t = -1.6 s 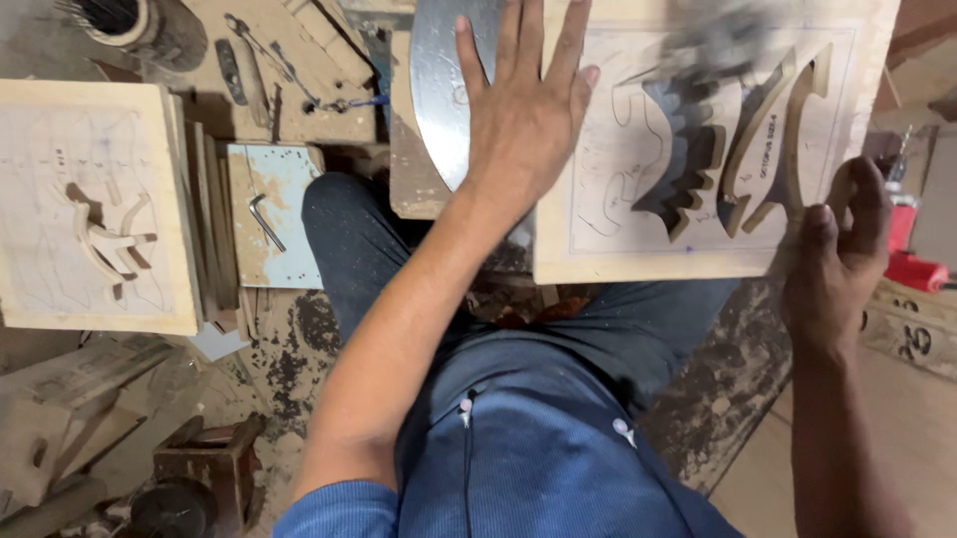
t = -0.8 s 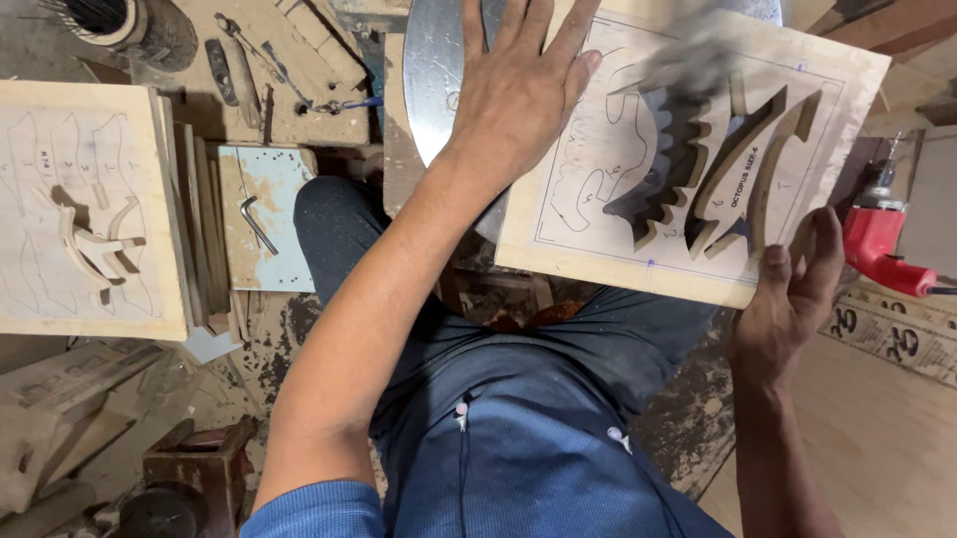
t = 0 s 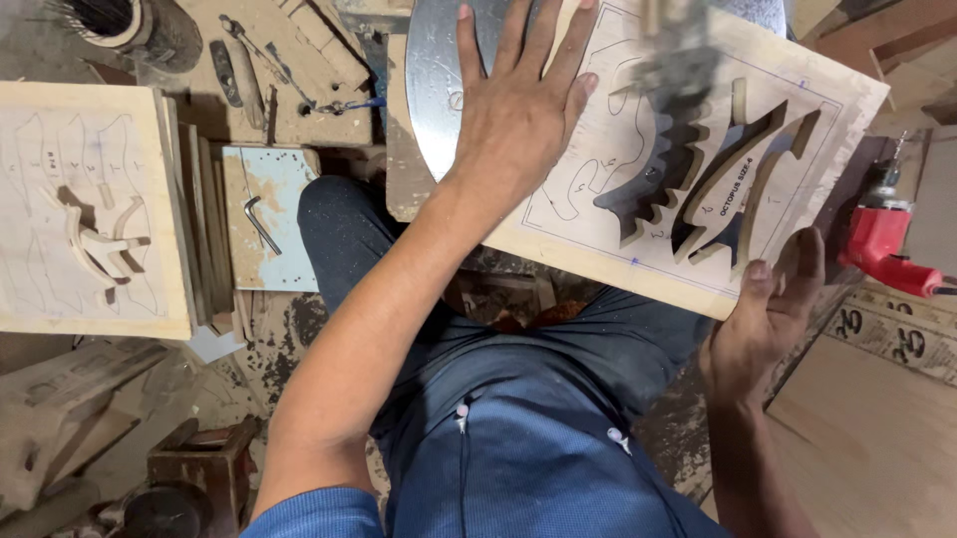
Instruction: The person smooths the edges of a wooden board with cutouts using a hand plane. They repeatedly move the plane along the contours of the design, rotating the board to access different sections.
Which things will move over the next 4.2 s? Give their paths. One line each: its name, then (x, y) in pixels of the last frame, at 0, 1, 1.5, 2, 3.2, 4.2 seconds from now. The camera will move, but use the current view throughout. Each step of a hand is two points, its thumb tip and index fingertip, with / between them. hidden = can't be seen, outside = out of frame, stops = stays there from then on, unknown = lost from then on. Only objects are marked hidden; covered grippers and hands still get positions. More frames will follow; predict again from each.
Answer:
wooden board with octopus template cutouts: (677, 146) (642, 167) (618, 183) (601, 185) (554, 164) (540, 119)
left hand: (590, 77)/outside (588, 82)/(610, 5) (591, 82)/(615, 14) (559, 82)/(534, 13) (422, 280)/(383, 241) (346, 67)/(365, 61)
right hand: (759, 267)/(811, 229) (678, 333)/(739, 299) (804, 176)/(808, 163) (660, 27)/(650, 14) (702, 95)/(704, 80) (674, 154)/(690, 124)

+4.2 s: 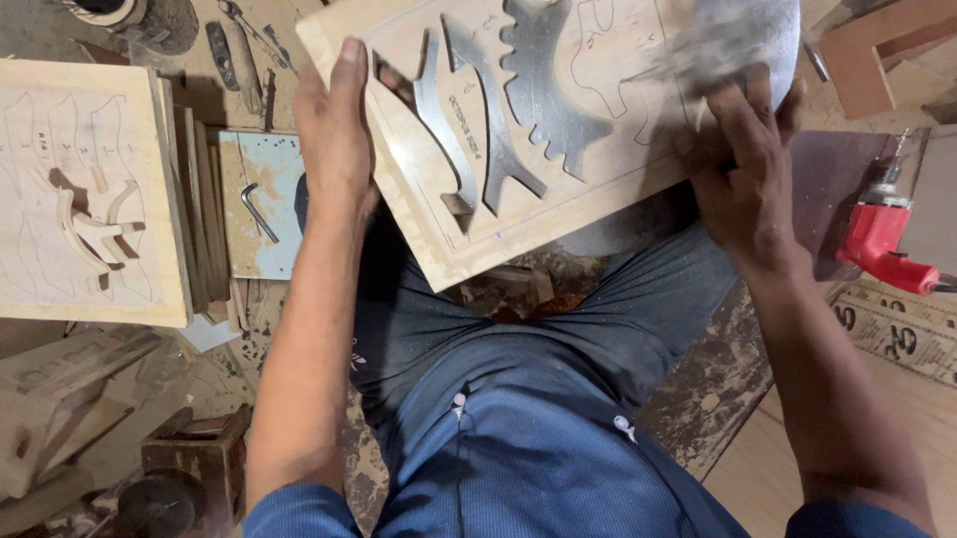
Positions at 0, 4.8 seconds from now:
wooden board with octopus template cutouts: (544, 99) (577, 131)
left hand: (349, 44)/(369, 40) (657, 46)/outside
right hand: (680, 134)/(697, 104) (681, 157)/(717, 101)

